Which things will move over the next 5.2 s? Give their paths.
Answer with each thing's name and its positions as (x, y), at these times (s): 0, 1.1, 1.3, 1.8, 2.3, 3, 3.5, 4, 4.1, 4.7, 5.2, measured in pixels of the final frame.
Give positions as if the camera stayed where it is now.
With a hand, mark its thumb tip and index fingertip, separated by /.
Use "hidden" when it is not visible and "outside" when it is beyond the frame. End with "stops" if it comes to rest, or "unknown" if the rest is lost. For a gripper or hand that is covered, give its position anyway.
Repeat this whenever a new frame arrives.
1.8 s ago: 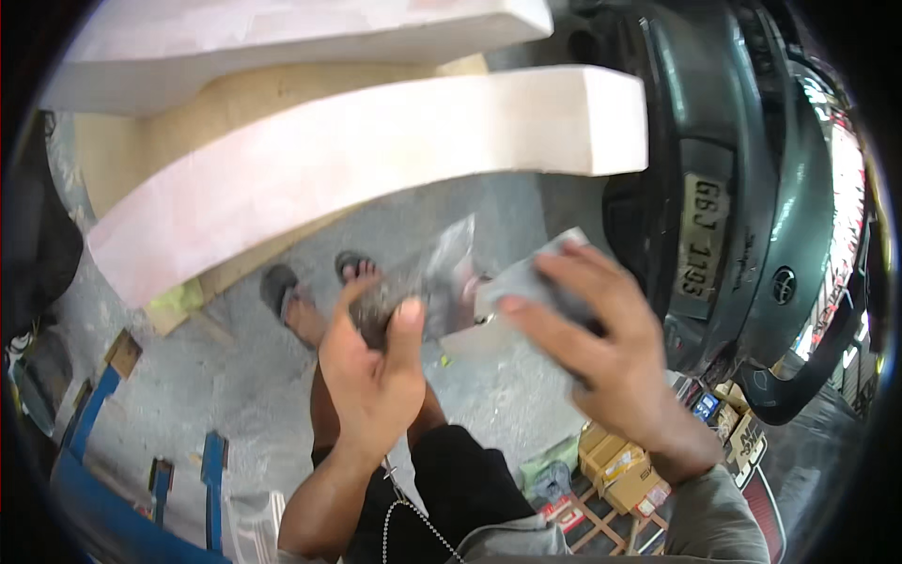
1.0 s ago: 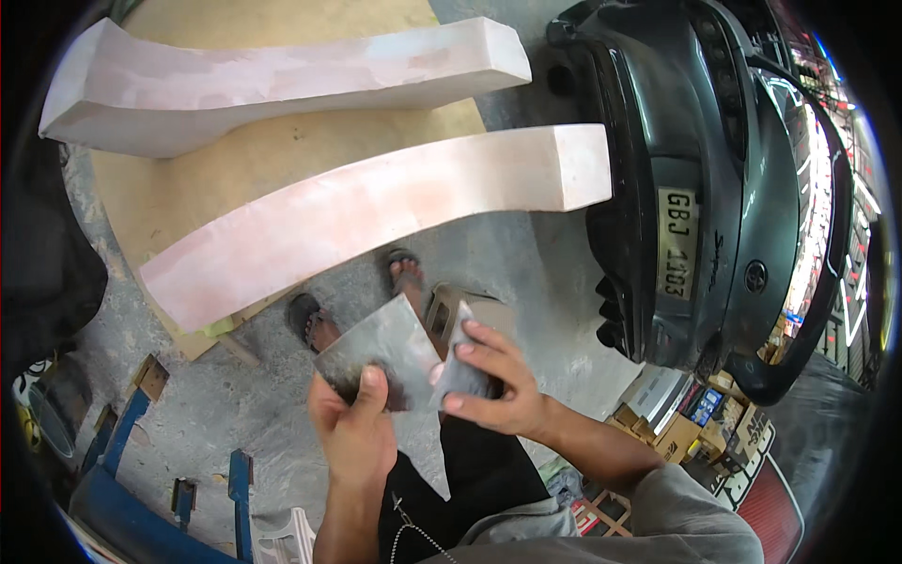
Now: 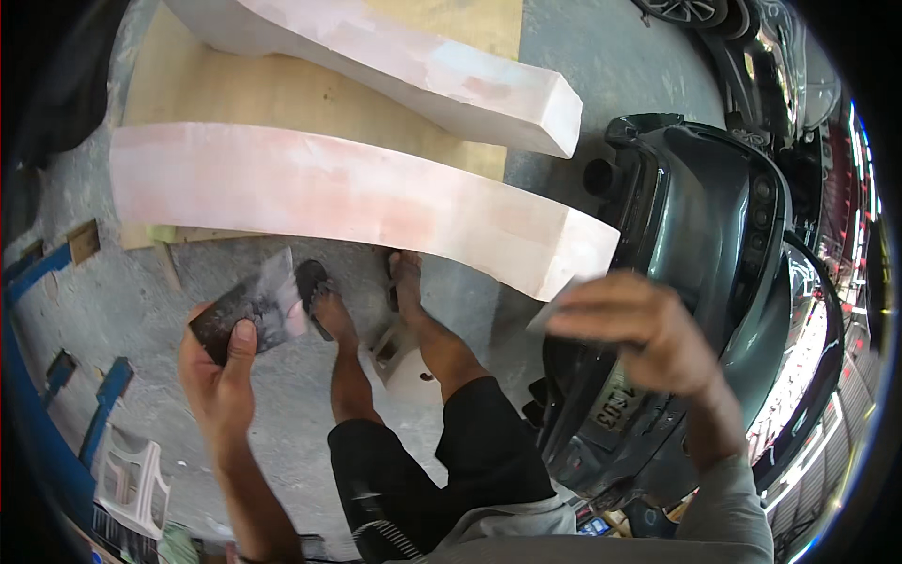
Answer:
metal putty scraper: (254, 310) (399, 385) (415, 383) (464, 330) (457, 326) stops
metal putty scraper: (571, 313) (546, 168) (543, 174) (540, 186) (530, 196) (526, 198) (556, 208) (518, 186) (521, 190) (586, 207) (523, 176)
left hand: (228, 323)/(221, 305) (394, 395)/(394, 388) (409, 390)/(409, 382) (449, 352)/(462, 333) (446, 338)/(463, 329) (440, 331)/(456, 323) stops
right hand: (624, 343)/(557, 328) (554, 178)/(523, 164) (551, 180)/(517, 172) (551, 196)/(519, 183) (548, 211)/(517, 192) (540, 214)/(515, 198) (570, 228)/(546, 214) (537, 195)/(501, 183) (540, 199)/(504, 188) (593, 223)/(574, 211) (550, 183)/(511, 175)

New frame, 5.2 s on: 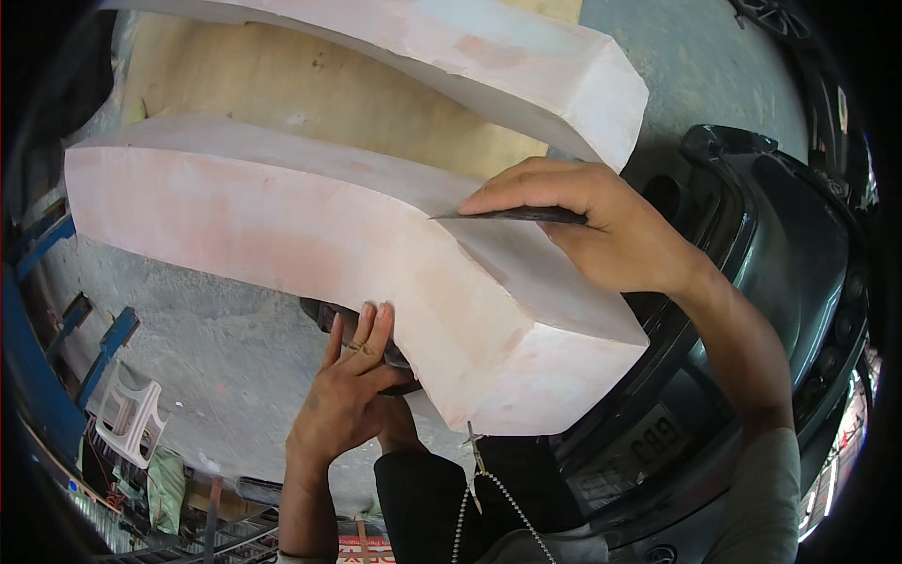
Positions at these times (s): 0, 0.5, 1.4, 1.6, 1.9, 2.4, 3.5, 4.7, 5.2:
metal putty scraper: (400, 384) (421, 377) (423, 363) (416, 362) (424, 368) (407, 372) (396, 368) (257, 438) (205, 441)
metal putty scraper: (510, 214) (652, 294) (522, 347) (584, 380) (612, 269) (566, 257) (531, 271) (409, 527) (577, 395)
left hand: (380, 396)/(397, 381) (384, 386)/(403, 380) (405, 366)/(408, 364) (406, 366)/(410, 366) (398, 372)/(404, 372) (381, 384)/(398, 376) (373, 385)/(392, 376) (248, 457)/(235, 403) (187, 449)/(172, 405)
right hand: (561, 231)/(482, 213) (679, 317)/(618, 297) (573, 343)/(516, 340) (644, 399)/(566, 388) (642, 285)/(599, 275) (577, 269)/(535, 248) (550, 291)/(505, 264) (417, 560)/outside (577, 424)/(541, 407)

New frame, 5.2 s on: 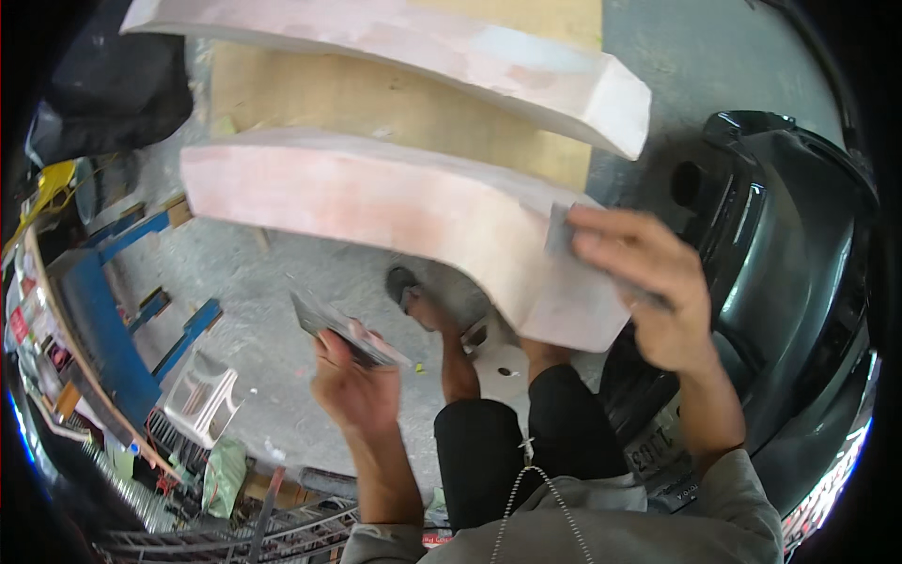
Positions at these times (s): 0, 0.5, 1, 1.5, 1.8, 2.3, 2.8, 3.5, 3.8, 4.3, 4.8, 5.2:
metal putty scraper: (345, 330) (416, 209) (421, 201) (421, 214) (422, 198) (406, 253) (334, 308) (380, 185) (380, 184) (386, 261) (429, 301) (369, 316)
metal putty scraper: (592, 254) (555, 183) (562, 216) (629, 271) (691, 222) (494, 295) (490, 315) (531, 224) (543, 255) (531, 365) (516, 345) (472, 362)
left hand: (327, 338)/(326, 301) (399, 212)/(403, 184) (409, 203)/(407, 178) (409, 214)/(407, 191) (407, 206)/(411, 183) (385, 266)/(389, 234) (316, 317)/(311, 276) (368, 189)/(361, 174) (369, 188)/(365, 172) (366, 269)/(371, 239) (408, 313)/(412, 283) (358, 331)/(347, 311)
right hand: (601, 288)/(570, 246) (573, 188)/(538, 180) (597, 220)/(553, 215) (660, 261)/(622, 270) (699, 245)/(685, 207) (514, 324)/(485, 269) (512, 353)/(465, 327) (543, 252)/(534, 240) (548, 291)/(543, 268) (532, 397)/(500, 367) (532, 380)/(491, 362) (477, 429)/(449, 405)

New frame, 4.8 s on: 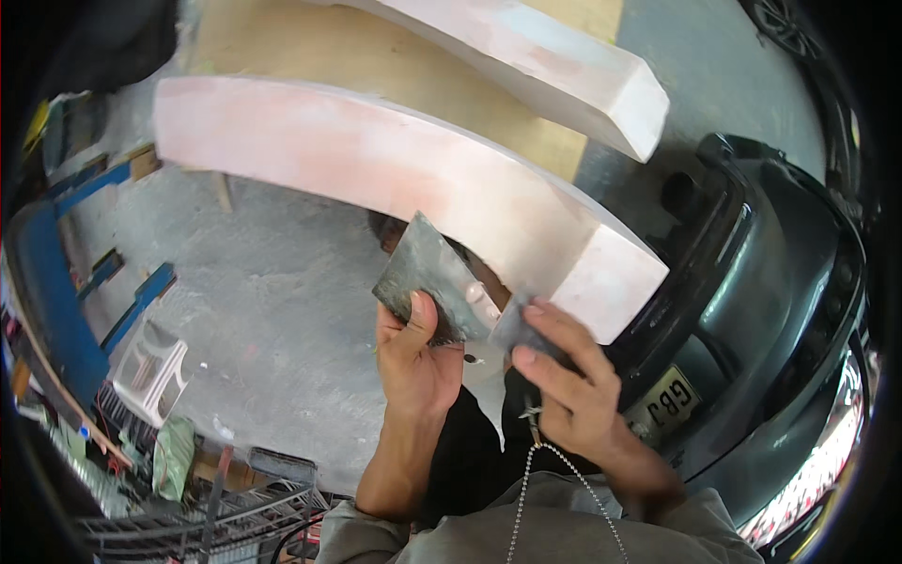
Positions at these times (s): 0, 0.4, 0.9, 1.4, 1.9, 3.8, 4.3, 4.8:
metal putty scraper: (434, 282) (370, 295) (351, 184) (385, 164) (376, 169) (431, 229) (451, 286) (346, 151)
metal putty scraper: (533, 336) (496, 354) (576, 242) (545, 342) (637, 185) (698, 305) (615, 238) (572, 244)
left hand: (411, 295)/(414, 260) (356, 313)/(339, 288) (340, 192)/(335, 180) (376, 164)/(372, 151) (369, 170)/(364, 157) (404, 237)/(403, 202) (414, 285)/(417, 234) (334, 156)/(327, 142)
right hand: (542, 374)/(511, 354) (494, 428)/(466, 403) (565, 311)/(548, 275) (559, 374)/(527, 346) (651, 201)/(621, 173) (704, 330)/(717, 314) (623, 303)/(587, 288) (559, 310)/(559, 266)

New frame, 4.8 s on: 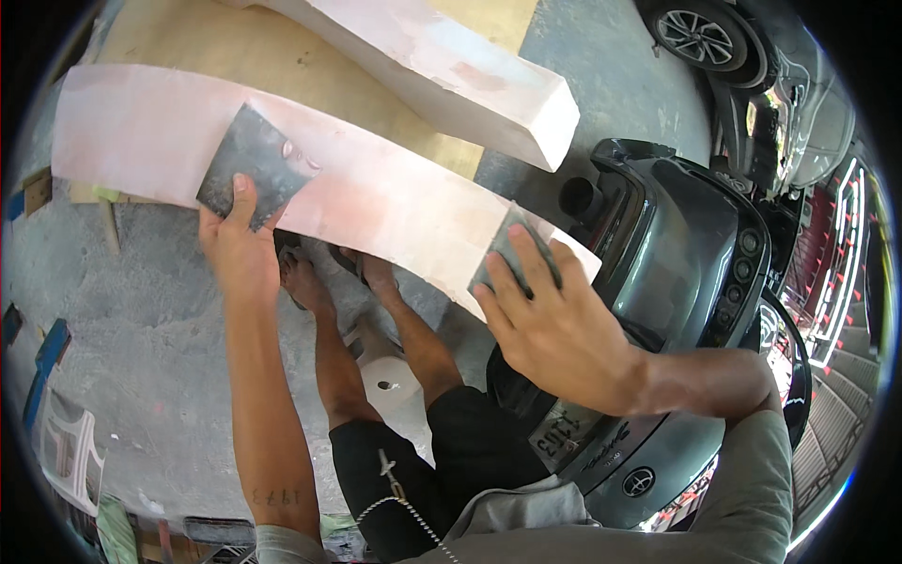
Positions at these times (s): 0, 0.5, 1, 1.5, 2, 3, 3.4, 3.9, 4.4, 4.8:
metal putty scraper: (254, 169) (253, 180) (295, 289) (335, 351) (367, 449) (172, 370) (220, 311) (205, 333) (238, 373) (310, 447)
metal putty scraper: (517, 257) (516, 273) (525, 383) (457, 386) (461, 405) (310, 409) (379, 403) (390, 351) (511, 120) (441, 129)
left hand: (242, 175)/(231, 160) (240, 181)/(228, 169) (264, 306)/(275, 255) (303, 397)/(295, 329) (376, 456)/(389, 428) (150, 377)/(156, 347) (207, 335)/(202, 299) (187, 362)/(158, 336) (242, 380)/(233, 369) (305, 448)/(295, 441)
right hand: (513, 324)/(506, 280) (507, 337)/(492, 289) (506, 428)/(527, 371) (477, 413)/(464, 375) (510, 397)/(426, 339) (321, 435)/(288, 409) (386, 435)/(347, 398) (423, 396)/(357, 374) (538, 142)/(499, 137) (468, 143)/(441, 165)

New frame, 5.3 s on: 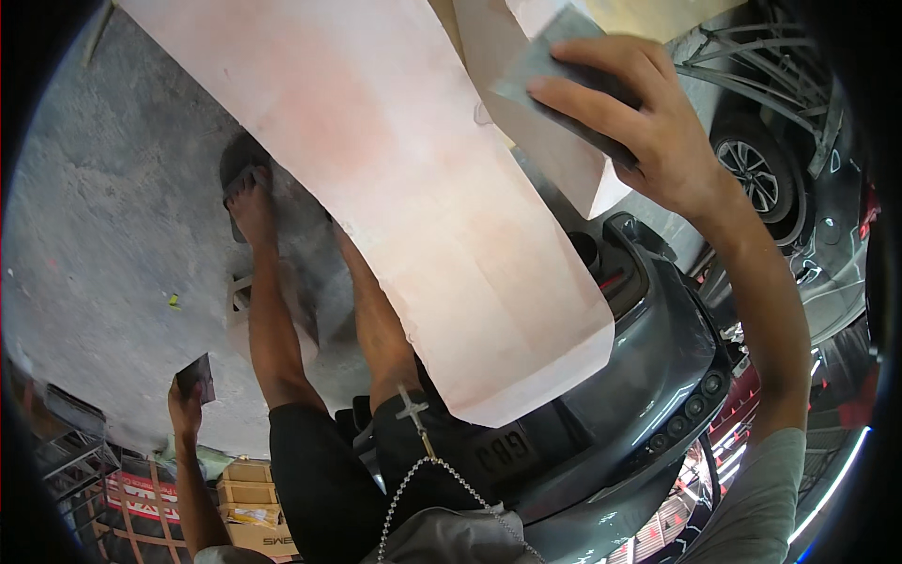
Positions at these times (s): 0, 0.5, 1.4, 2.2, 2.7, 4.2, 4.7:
metal putty scraper: (196, 379) (214, 375) (180, 263) (137, 396) (158, 379) (238, 523) (496, 463)
metal putty scraper: (567, 85) (535, 121) (371, 482) (240, 411) (220, 429) (458, 473) (681, 357)
left hand: (191, 382)/(188, 370) (212, 378)/(211, 368) (149, 318)/(164, 224) (134, 417)/(118, 390) (145, 393)/(147, 360) outside/(211, 511) (446, 453)/(455, 463)
right hand: (588, 126)/(542, 93) (568, 159)/(502, 133) (373, 509)/outside (261, 449)/(208, 435) (242, 459)/(194, 466) (502, 503)/(447, 489) (720, 359)/(637, 355)

